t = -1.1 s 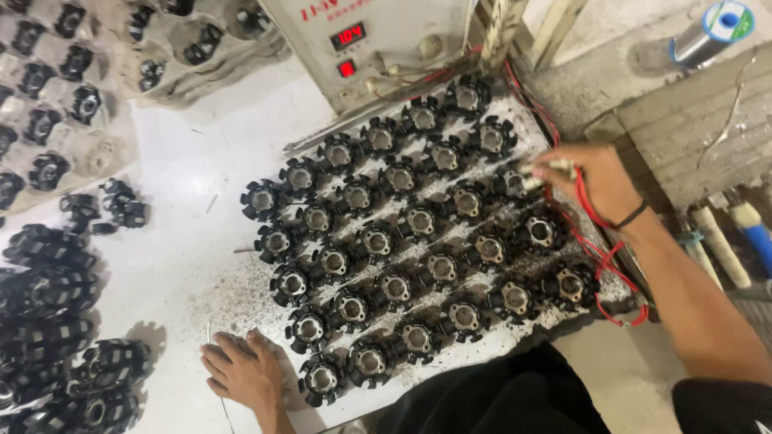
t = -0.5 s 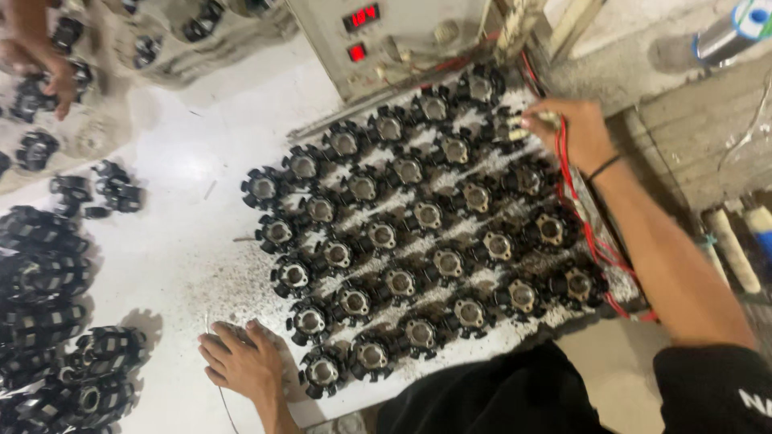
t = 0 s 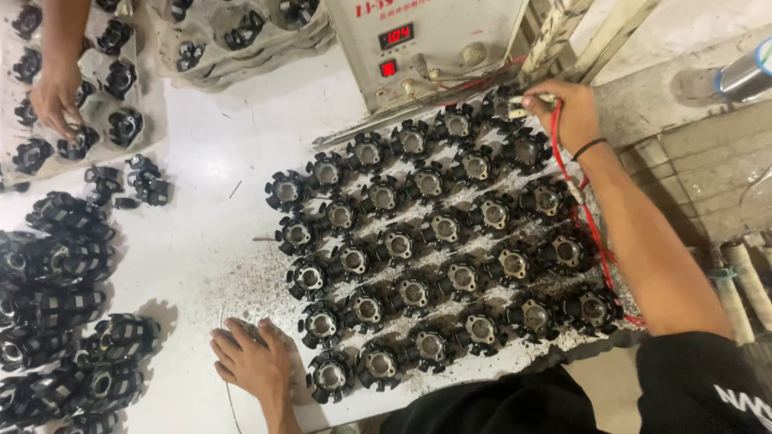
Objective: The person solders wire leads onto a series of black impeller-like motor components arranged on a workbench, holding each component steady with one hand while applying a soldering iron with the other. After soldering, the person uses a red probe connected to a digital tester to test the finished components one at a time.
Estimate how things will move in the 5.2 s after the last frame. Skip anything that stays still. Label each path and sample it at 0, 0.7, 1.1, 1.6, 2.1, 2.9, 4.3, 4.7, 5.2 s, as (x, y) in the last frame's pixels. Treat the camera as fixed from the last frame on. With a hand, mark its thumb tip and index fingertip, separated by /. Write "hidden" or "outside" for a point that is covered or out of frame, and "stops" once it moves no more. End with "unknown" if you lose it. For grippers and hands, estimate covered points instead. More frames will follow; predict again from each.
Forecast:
white test probe with red leads: (528, 105) (480, 114) (501, 157) (526, 213) (531, 235) (574, 328) (492, 282) (491, 241) (474, 208)
right hand: (523, 98)/(528, 90) (472, 115)/(475, 104) (495, 159)/(496, 150) (520, 212)/(520, 199) (530, 235)/(528, 226) (568, 330)/(565, 318) (485, 284)/(479, 270) (488, 245)/(483, 235) (468, 211)/(465, 199)

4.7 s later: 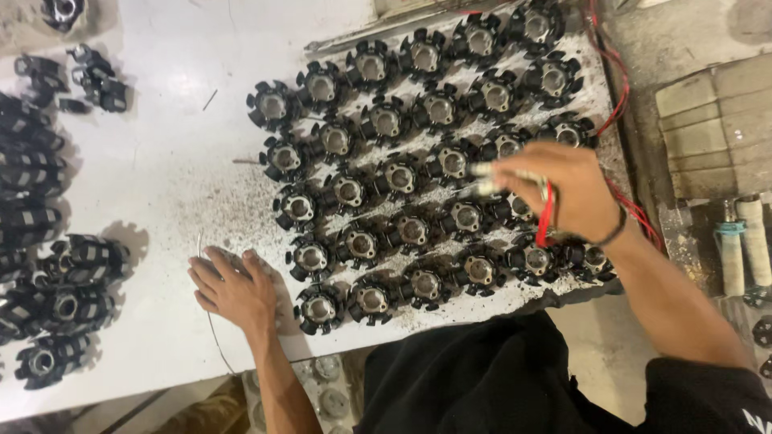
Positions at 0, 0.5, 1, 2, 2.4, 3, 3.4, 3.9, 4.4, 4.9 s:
white test probe with red leads: (503, 177) (487, 140) (468, 101) (398, 51) (398, 66) (405, 111) (427, 169) (439, 231) (444, 238) (450, 288)
right hand: (499, 181)/(495, 170) (480, 142)/(478, 129) (458, 102)/(455, 92) (386, 50)/(389, 40) (385, 68)/(389, 59) (396, 108)/(397, 99) (421, 174)/(420, 161) (435, 233)/(433, 221) (435, 248)/(431, 234) (450, 298)/(445, 284)

